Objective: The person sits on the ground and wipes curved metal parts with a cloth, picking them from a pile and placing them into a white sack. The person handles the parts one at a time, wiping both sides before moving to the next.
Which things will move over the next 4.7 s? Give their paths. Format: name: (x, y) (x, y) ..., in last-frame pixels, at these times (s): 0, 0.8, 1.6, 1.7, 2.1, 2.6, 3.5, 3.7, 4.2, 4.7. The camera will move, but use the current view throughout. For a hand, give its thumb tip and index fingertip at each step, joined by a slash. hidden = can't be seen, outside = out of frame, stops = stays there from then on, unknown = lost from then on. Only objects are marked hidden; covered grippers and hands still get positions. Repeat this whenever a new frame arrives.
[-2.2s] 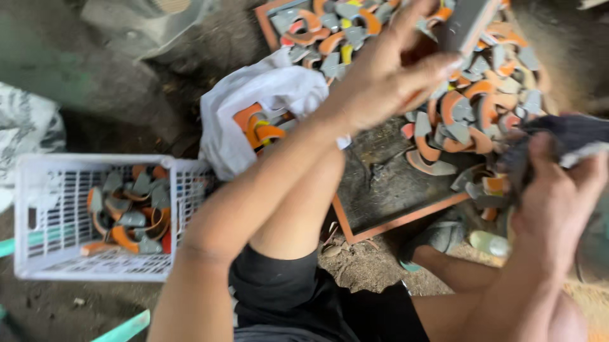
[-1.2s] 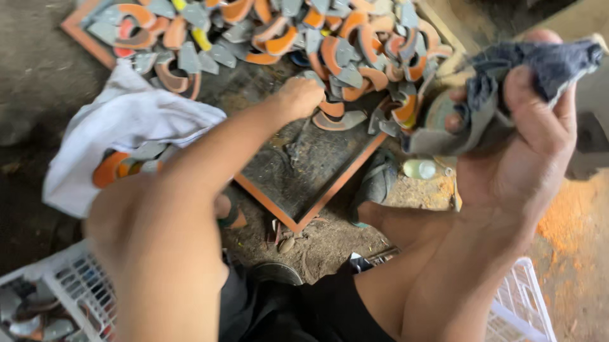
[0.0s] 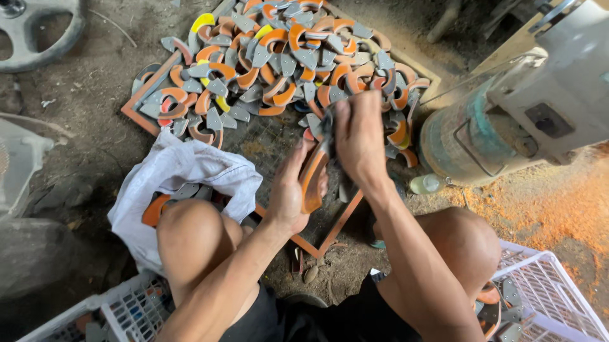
grey and dark blue cloth: (330, 123) (370, 104) (330, 130) (288, 159) (355, 161) (314, 173) (315, 184) (370, 146) (309, 184) (322, 138)
curved metal part with brown-orange grip: (317, 166) (301, 146) (274, 134) (275, 122) (263, 137) (290, 142) (303, 140) (307, 152) (285, 136) (318, 191)
left hand: (295, 143)/(315, 148) (276, 141)/(290, 148) (258, 135)/(264, 137) (255, 131)/(262, 134) (233, 131)/(256, 126) (257, 142)/(295, 132) (281, 152)/(301, 157) (272, 149)/(307, 146) (245, 137)/(283, 131) (305, 153)/(329, 168)
right hand: (348, 101)/(353, 104) (385, 75)/(379, 78) (324, 134)/(332, 121) (293, 171)/(309, 145) (372, 119)/(349, 120) (323, 137)/(326, 135) (314, 128)/(319, 119) (366, 107)/(346, 124) (305, 196)/(308, 146) (311, 160)/(323, 112)

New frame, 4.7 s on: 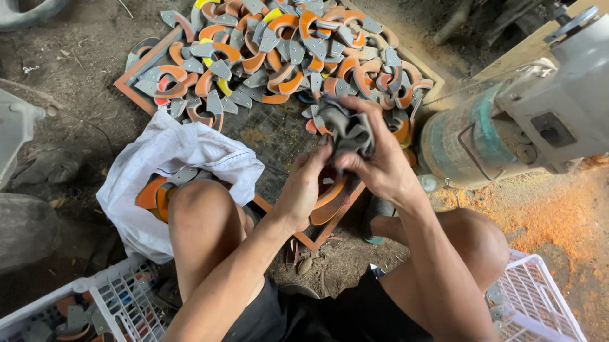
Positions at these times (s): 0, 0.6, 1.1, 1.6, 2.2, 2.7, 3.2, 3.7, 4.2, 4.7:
grey and dark blue cloth: (346, 130) (363, 107) (348, 116) (288, 196) (307, 149) (362, 113) (386, 113) (360, 119) (271, 122) (448, 105)
curved metal part with brown-orange grip: (333, 185) (346, 179) (336, 180) (238, 97) (276, 113) (307, 138) (341, 128) (201, 131) (495, 224) (548, 284)
left hand: (327, 144)/(348, 162) (330, 149)/(351, 171) (329, 142)/(343, 156) (228, 98)/(248, 83) (245, 107)/(269, 101) (288, 127)/(302, 124) (327, 137)/(340, 126) (171, 114)/(184, 101) (489, 201)/(497, 190) (304, 81)/(306, 87)
right hand: (334, 152)/(349, 103) (352, 105)/(359, 100) (350, 109)/(346, 113) (285, 208)/(279, 188) (319, 169)/(316, 144) (354, 113)/(351, 101) (384, 91)/(375, 90) (350, 118)/(353, 103) (336, 148)/(341, 130) (452, 103)/(466, 94)

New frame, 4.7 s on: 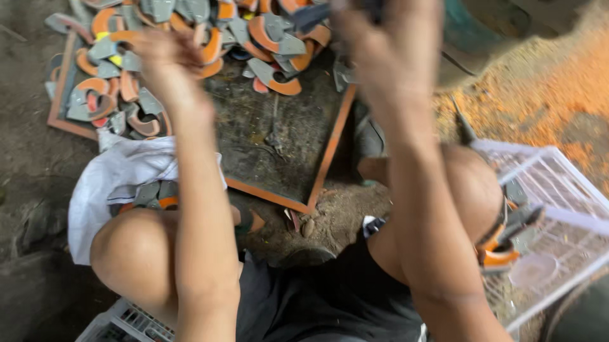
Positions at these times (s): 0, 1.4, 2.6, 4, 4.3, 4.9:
grey and dark blue cloth: (333, 11) (197, 111) (194, 153) (235, 151) (292, 99) (298, 131)
curved metal part with orange grip: (274, 80) (185, 157) (179, 213) (169, 196) (155, 200) (120, 159)
left hand: (175, 42)/(182, 48) (139, 113)/(188, 98) (145, 154)/(197, 140) (135, 159)/(211, 140) (124, 158)/(179, 159) (139, 159)/(158, 130)
right hand: (339, 5)/outside (197, 116)/(194, 98) (179, 139)/(196, 114) (214, 92)/(217, 81) (294, 5)/(286, 16) (284, 22)/(246, 47)

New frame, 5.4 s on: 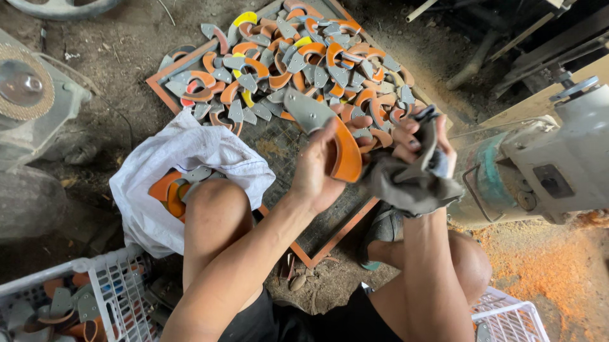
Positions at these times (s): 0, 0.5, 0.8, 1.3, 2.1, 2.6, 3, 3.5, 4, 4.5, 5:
grey and dark blue cloth: (415, 176) (333, 157) (378, 135) (367, 149) (387, 153) (393, 137) (383, 154) (399, 153) (400, 144) (418, 139) (383, 152)
curved metal part with orange grip: (330, 131) (310, 105) (352, 150) (351, 139) (356, 198) (371, 187) (352, 193) (366, 198) (373, 198) (387, 195) (352, 115)
left hand: (325, 124)/(345, 109) (290, 112)/(326, 132) (337, 134)/(357, 134) (331, 130)/(356, 118) (356, 149)/(371, 181) (354, 147)/(378, 170) (349, 144)/(372, 154) (367, 149)/(377, 158) (374, 157)/(387, 159) (383, 164)/(391, 177) (341, 119)/(354, 116)
right hand: (448, 118)/(424, 114) (332, 166)/(343, 140) (402, 121)/(375, 144) (362, 147)/(378, 117) (367, 156)/(379, 131) (414, 120)/(402, 116) (382, 156)/(393, 122) (394, 149)/(392, 136) (407, 132)/(402, 130) (429, 124)/(418, 133) (379, 154)/(374, 135)

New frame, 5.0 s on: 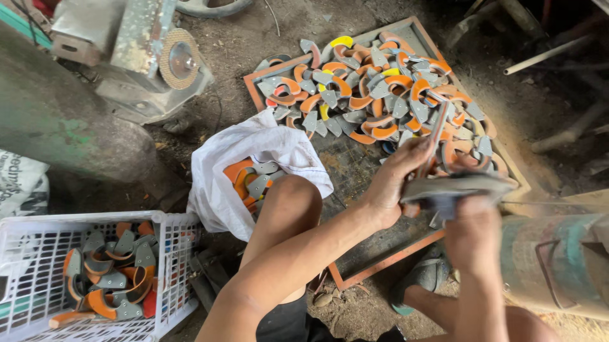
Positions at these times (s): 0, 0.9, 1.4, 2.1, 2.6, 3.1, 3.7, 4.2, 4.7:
grey and dark blue cloth: (457, 192) (484, 185) (471, 178) (422, 183) (467, 187) (459, 186) (448, 179) (441, 171) (515, 162)
curved metal part with orange grip: (433, 147) (443, 194) (432, 167) (396, 135) (426, 164) (427, 161) (417, 153) (251, 170) hidden
left hand: (422, 148)/(434, 149) (442, 181)/(451, 188) (415, 158)/(425, 150) (387, 130)/(388, 126) (412, 152)/(410, 153) (407, 141)/(405, 154) (395, 134)/(404, 124) (248, 158)/(253, 151) (350, 143)/(353, 137)
right hand: (453, 193)/(450, 172) (465, 189)/(479, 169) (505, 177)/(477, 162) (410, 196)/(427, 169) (469, 176)/(448, 174) (452, 176)/(445, 169) (450, 162)/(429, 161) (434, 154)/(425, 157) (509, 148)/(532, 136)

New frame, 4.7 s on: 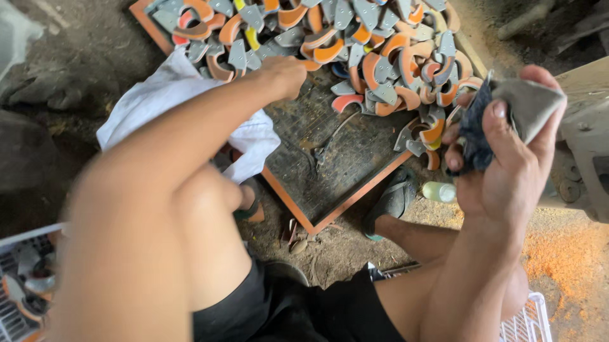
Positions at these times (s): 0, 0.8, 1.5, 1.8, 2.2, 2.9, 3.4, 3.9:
grey and dark blue cloth: (504, 119) (570, 113) (442, 160) (515, 135) (426, 151) (495, 125) (388, 175) (346, 177)
curved metal part with orange grip: (304, 65) (347, 75) (365, 190) (400, 172) (365, 191) (382, 174) (350, 118) (319, 108)
left hand: (292, 87)/(295, 77) (332, 85)/(338, 73) (372, 159)/(402, 149) (361, 158)/(383, 179) (356, 154)/(385, 160) (358, 149)/(378, 177) (348, 139)/(328, 109) (274, 113)/(339, 114)
right hand: (497, 100)/(532, 72) outside/(585, 95) (405, 171)/(403, 141) (587, 82)/(532, 76) (413, 152)/(445, 110) (539, 102)/(487, 83) (353, 192)/(369, 153) (330, 200)/(358, 149)

